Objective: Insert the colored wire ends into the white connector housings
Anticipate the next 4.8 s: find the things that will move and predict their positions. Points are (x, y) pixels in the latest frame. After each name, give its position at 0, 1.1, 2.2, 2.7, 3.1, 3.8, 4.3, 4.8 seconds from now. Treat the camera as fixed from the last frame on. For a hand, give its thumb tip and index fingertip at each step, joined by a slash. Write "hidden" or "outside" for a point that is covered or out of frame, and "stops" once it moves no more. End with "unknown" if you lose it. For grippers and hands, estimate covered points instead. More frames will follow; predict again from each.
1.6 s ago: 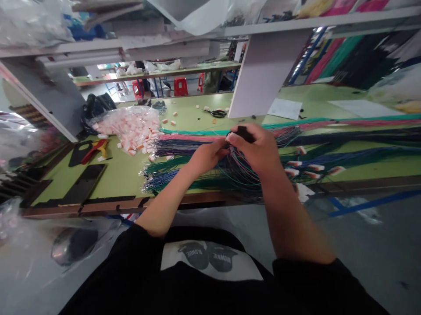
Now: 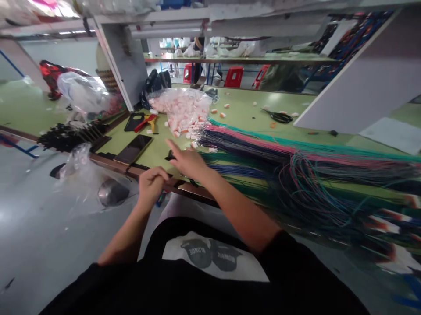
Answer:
black tape roll: (171, 156) (158, 155) stops
white and orange connector housing: hidden hidden (173, 151) (169, 157) (195, 168) (200, 172) (201, 172) (203, 175)
green wire: hidden hidden hidden (223, 169) (206, 174) (212, 182) stops
left hand: (164, 178)/(170, 182) (188, 136)/(186, 136) (177, 147)/(170, 149) (173, 155)/(169, 153) (198, 167)/(198, 162) (203, 170)/(202, 166) (204, 173)/(203, 168) (209, 176)/(205, 170)
right hand: (174, 159)/(168, 144) (213, 187)/(210, 188) (226, 180)/(226, 189) (227, 171)/(224, 172) (209, 175)/(203, 176) (219, 182)/(217, 188) (220, 182)/(218, 189) (217, 184)/(213, 191)

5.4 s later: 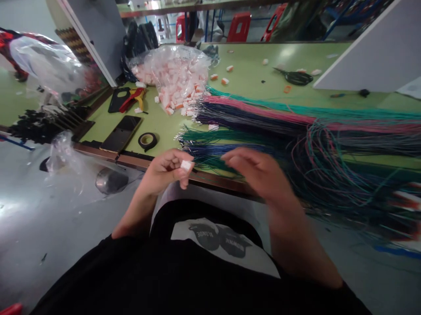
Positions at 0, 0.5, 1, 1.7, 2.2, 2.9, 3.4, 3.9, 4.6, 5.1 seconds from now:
white and orange connector housing: (187, 165) (190, 183) (193, 179) (197, 163) (199, 162) (201, 162) (203, 165) (202, 167) (198, 166) (196, 163)
green wire: (201, 173) (209, 189) (212, 187) hidden hidden hidden hidden hidden hidden hidden
blue wire: hidden hidden (242, 146) (206, 174) (210, 170) (211, 170) (210, 173) (211, 185) (208, 190) hidden
left hand: (191, 171)/(192, 161) (192, 189)/(196, 181) (196, 184)/(198, 176) (199, 165)/(200, 159) (202, 166)/(203, 159) (206, 166)/(205, 158) (210, 168)/(206, 161) (206, 171)/(204, 163) (202, 172)/(202, 164) (200, 166)/(199, 160)
right hand: (228, 158)/(221, 163) (246, 154)/(243, 156) (246, 148)/(241, 151) (209, 170)/(204, 169) (217, 171)/(216, 180) (217, 172)/(218, 183) (214, 173)/(216, 184) (212, 174)/(213, 183) (236, 137)/(233, 143) (252, 123)/(247, 121)

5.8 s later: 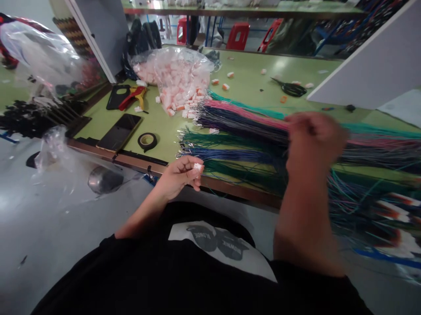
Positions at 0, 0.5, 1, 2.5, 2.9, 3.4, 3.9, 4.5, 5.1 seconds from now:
white and orange connector housing: (199, 167) (199, 166) (202, 168) (207, 171) (207, 172) (206, 172) (205, 164) (203, 161) (203, 161)
thin dark wire: (285, 120) (247, 149) (213, 176) (213, 179) (213, 181) hidden hidden hidden hidden
left hand: (202, 170)/(201, 164) (208, 174)/(204, 164) (207, 173)/(206, 164) (212, 175)/(210, 167) (213, 176)/(210, 168) (209, 176)/(209, 167) (208, 168)/(208, 161) (207, 163)/(206, 157) (207, 164)/(206, 158)
right hand: (272, 125)/(264, 132) (202, 177)/(192, 177) (220, 175)/(216, 181) (217, 178)/(216, 185) (214, 177)/(211, 187) (253, 129)/(249, 136) unknown

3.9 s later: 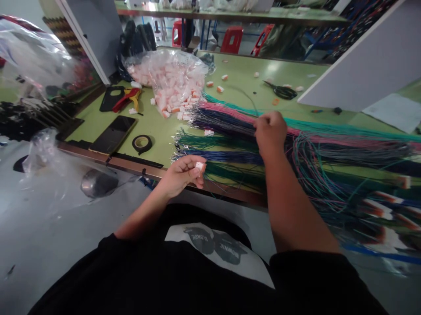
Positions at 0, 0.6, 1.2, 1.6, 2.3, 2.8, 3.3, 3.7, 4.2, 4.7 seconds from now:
white and orange connector housing: (200, 166) (198, 162) (198, 163) (200, 165) (200, 165) (209, 169) (213, 131) stops
thin dark wire: hidden hidden hidden hidden hidden hidden (259, 111) (219, 133) (219, 139) (219, 139)
left hand: (202, 170)/(203, 163) (201, 165)/(201, 159) (202, 166)/(201, 159) (205, 166)/(203, 161) (206, 169)/(203, 163) (215, 173)/(214, 165) (218, 137)/(218, 132) stops

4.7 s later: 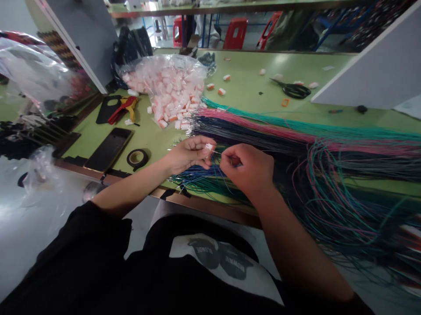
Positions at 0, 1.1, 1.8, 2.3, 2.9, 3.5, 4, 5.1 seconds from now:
white and orange connector housing: (209, 147) (211, 152) (211, 152) (208, 148) (208, 147) (209, 151) (211, 151) (215, 155)
thin gray wire: hidden hidden hidden hidden (240, 121) (222, 156) (220, 158) (251, 162)
left hand: (214, 155)/(213, 145) (218, 158)/(215, 150) (217, 159)/(215, 150) (213, 154)/(213, 145) (212, 152)/(212, 144) (211, 158)/(213, 147) (216, 159)/(216, 149) (219, 162)/(219, 154)
right hand: (224, 156)/(222, 160) (221, 158)/(219, 162) (219, 157)/(216, 162) (251, 131)/(249, 135) (241, 126)/(239, 122) (226, 156)/(223, 159) (227, 159)/(225, 164) unknown

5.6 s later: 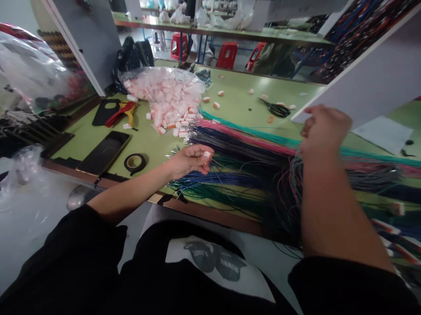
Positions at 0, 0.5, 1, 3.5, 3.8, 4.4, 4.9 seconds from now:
white and orange connector housing: (207, 155) (207, 156) (208, 158) (212, 159) (211, 161) stops
pink wire: (304, 114) (217, 158) (220, 160) (249, 175) (241, 175) (224, 173) (218, 174)
left hand: (211, 161)/(211, 153) (210, 163)/(211, 154) (212, 164)/(213, 156) (215, 164)/(216, 159) (214, 166)/(214, 159) (215, 169)/(215, 159) (216, 169)/(216, 161)
right hand: (299, 104)/(278, 116) (216, 159)/(209, 156) (224, 161)/(221, 165) unknown

